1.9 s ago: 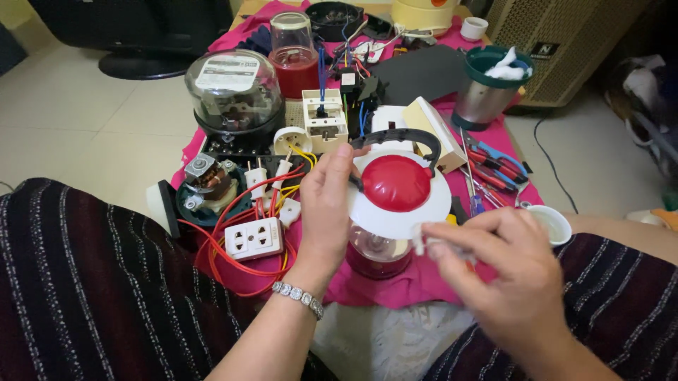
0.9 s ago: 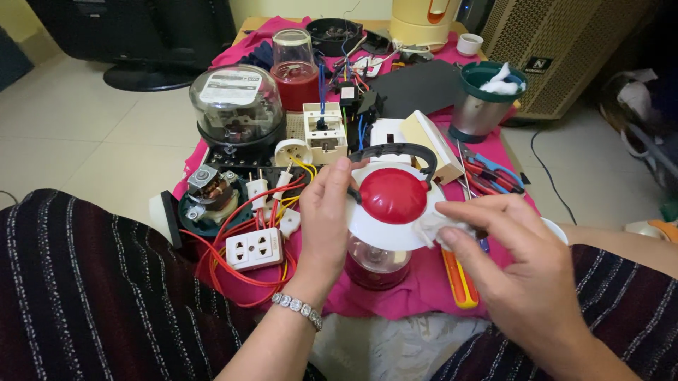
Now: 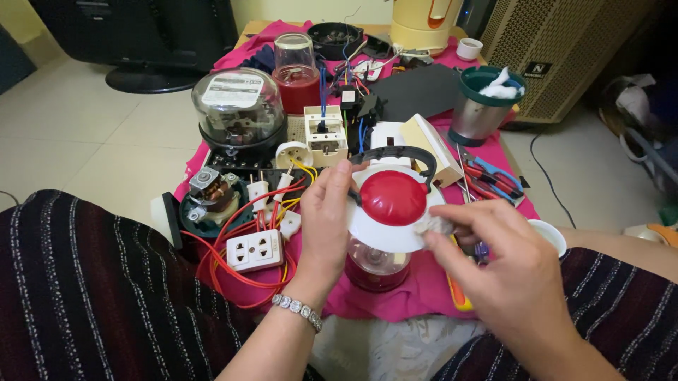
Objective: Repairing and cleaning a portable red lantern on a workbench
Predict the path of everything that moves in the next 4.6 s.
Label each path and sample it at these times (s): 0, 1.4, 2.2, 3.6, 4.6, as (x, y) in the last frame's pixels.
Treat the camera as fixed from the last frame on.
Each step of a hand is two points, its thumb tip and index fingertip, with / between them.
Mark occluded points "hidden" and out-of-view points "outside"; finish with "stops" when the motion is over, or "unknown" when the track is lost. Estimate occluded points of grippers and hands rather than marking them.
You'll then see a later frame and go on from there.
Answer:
crumpled white cleaning wad: (434, 225) (430, 244) (431, 242) (408, 246) (429, 247)
right hand: (431, 245)/(436, 216) (433, 259)/(434, 235) (429, 256)/(433, 229) (395, 250)/(405, 239) (413, 252)/(424, 239)

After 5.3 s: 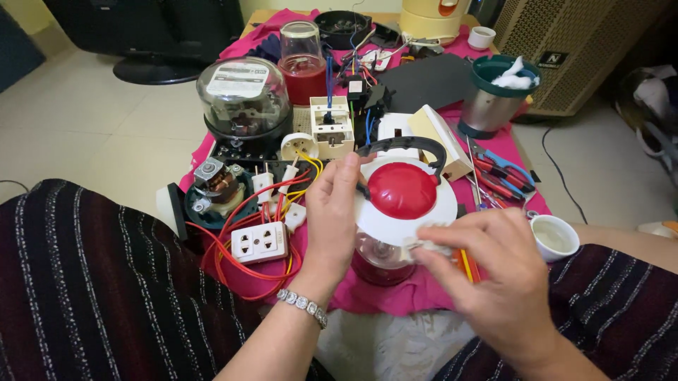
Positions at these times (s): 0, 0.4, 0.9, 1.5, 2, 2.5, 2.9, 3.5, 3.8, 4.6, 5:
red and white portable lantern: (398, 208) (399, 209) (401, 207) (399, 209) (399, 208) (396, 199) (400, 193) (395, 190) (405, 206) stops
crumpled white cleaning wad: (426, 248) (406, 248) (399, 243) (410, 244) (411, 240) (386, 235) (388, 223) (373, 217) (407, 235) (410, 232) (408, 228)
left hand: (348, 162)/(361, 192) (347, 163)/(363, 191) (351, 165)/(370, 181) (348, 164)/(362, 193) (349, 165)/(365, 191) (319, 163)/(367, 184) (319, 165)/(373, 176) (328, 167)/(377, 172) (367, 176)/(374, 201) (363, 176)/(377, 196) (362, 175)/(376, 196)
right hand: (421, 257)/(425, 235) (396, 251)/(404, 238) (386, 249)/(397, 233) (399, 247)/(405, 230) (401, 246)/(406, 228) (370, 238)/(379, 225) (371, 231)/(383, 212) (358, 224)/(368, 207) (397, 245)/(404, 223) (398, 244)/(406, 222) (392, 239)/(405, 219)

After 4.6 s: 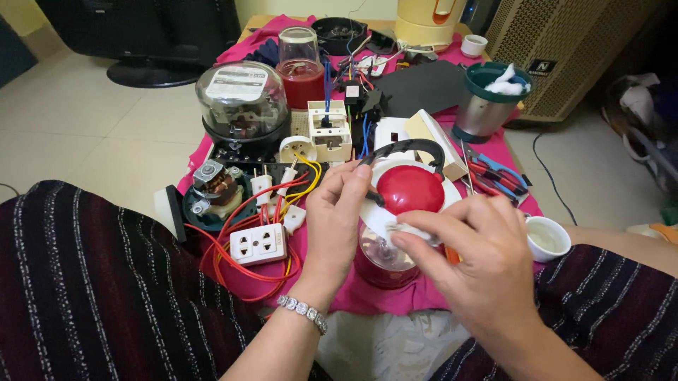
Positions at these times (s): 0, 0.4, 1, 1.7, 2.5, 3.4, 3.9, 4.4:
red and white portable lantern: (405, 206) (402, 205) (400, 201) (404, 210) (405, 210) (405, 211) (397, 192) (406, 212)
crumpled white cleaning wad: (409, 231) (407, 226) (378, 226) (447, 227) (433, 230) (429, 237) (383, 227) (469, 233)
right hand: (398, 242)/(405, 220) (392, 237)/(405, 218) (374, 243)/(381, 218) (442, 239)/(456, 224) (433, 242)/(429, 220) (422, 245)/(423, 227) (368, 227)/(372, 209) (454, 236)/(456, 222)

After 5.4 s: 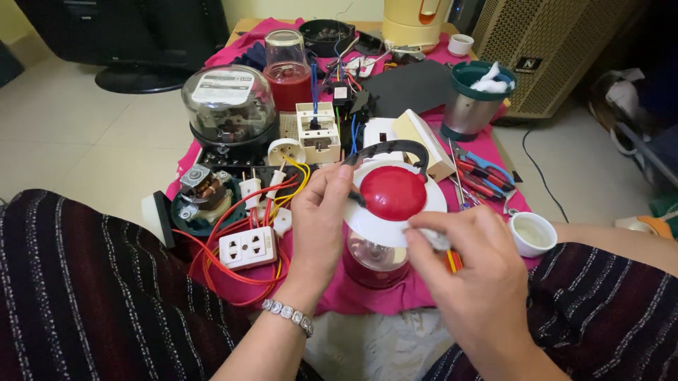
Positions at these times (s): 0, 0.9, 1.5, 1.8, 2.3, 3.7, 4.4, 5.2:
red and white portable lantern: (390, 211) (387, 211) (388, 212) (388, 212) (388, 212) (372, 222) (364, 221) (377, 217)
crumpled white cleaning wad: (432, 238) (422, 222) (434, 177) (432, 210) (428, 173) (386, 204) (377, 208) (400, 204)
right hand: (410, 241)/(414, 225) (407, 231)/(411, 207) (423, 184)/(421, 175) (416, 220)/(428, 200) (424, 178)/(419, 170) (379, 208)/(379, 192) (369, 214)/(371, 194) (389, 209)/(387, 195)

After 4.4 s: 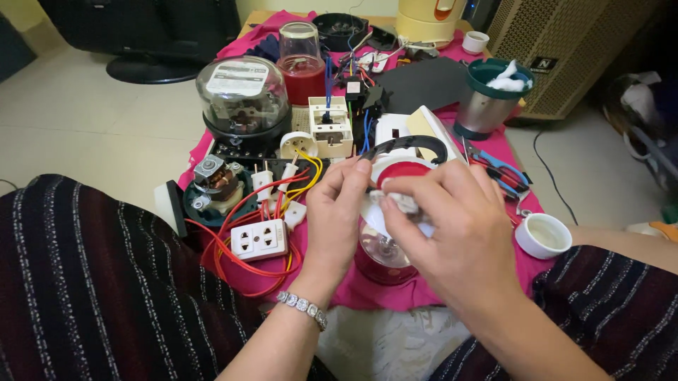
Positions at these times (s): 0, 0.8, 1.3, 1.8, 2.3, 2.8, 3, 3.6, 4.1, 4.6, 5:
red and white portable lantern: (379, 216) (394, 212) (393, 214) (400, 210) (401, 211) (403, 212) (406, 210) (407, 210) (407, 211) (408, 206) (409, 204)
crumpled white cleaning wad: (396, 202) (420, 199) (397, 159) (441, 155) (431, 188) (425, 160) (446, 161) (449, 173) (465, 204) (469, 186) (468, 176)
left hand: (361, 171)/(376, 186) (361, 170)/(374, 193) (361, 169)/(377, 177) (361, 171)/(376, 191) (361, 170)/(379, 183) (363, 172)/(378, 184) (363, 170)/(378, 187) (362, 171)/(381, 172) (363, 171)/(380, 188) stops
right hand: (387, 208)/(390, 188) (409, 204)/(407, 190) (381, 160)/(391, 158) (424, 154)/(439, 158) (418, 189)/(422, 176) (406, 160)/(415, 155) (429, 161)/(440, 157) (445, 181)/(441, 167) (454, 209)/(451, 195) (460, 188)/(455, 183) (458, 180)/(453, 172)

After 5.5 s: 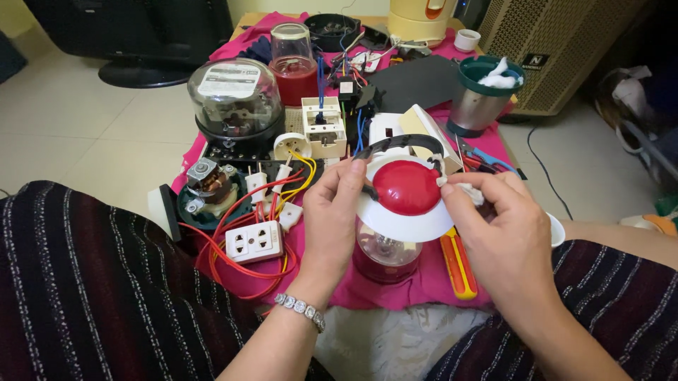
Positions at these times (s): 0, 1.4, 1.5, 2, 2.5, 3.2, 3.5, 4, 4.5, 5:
red and white portable lantern: (403, 205) (404, 205) (403, 205) (401, 197) (407, 185) (410, 188) (420, 188) (418, 192) (412, 198) (408, 204)
crumpled white cleaning wad: (462, 190) (464, 184) (463, 188) (448, 183) (451, 160) (456, 157) (464, 169) (476, 193) (463, 187) (424, 157)
left hand: (356, 169)/(374, 180) (356, 166)/(374, 183) (355, 167)/(374, 181) (351, 162)/(366, 189) (354, 149)/(367, 181) (361, 148)/(373, 173) (381, 145)/(392, 169) (381, 129)/(398, 150) (382, 159)/(366, 152) (369, 155)/(397, 153)
right hand: (451, 195)/(449, 192) (453, 190)/(449, 186) (448, 194)/(446, 189) (447, 196)/(441, 184) (446, 174)/(442, 157) (453, 166)/(448, 156) (462, 179)/(458, 174) (480, 175)/(460, 170) (462, 197)/(454, 182) (435, 157)/(426, 158)

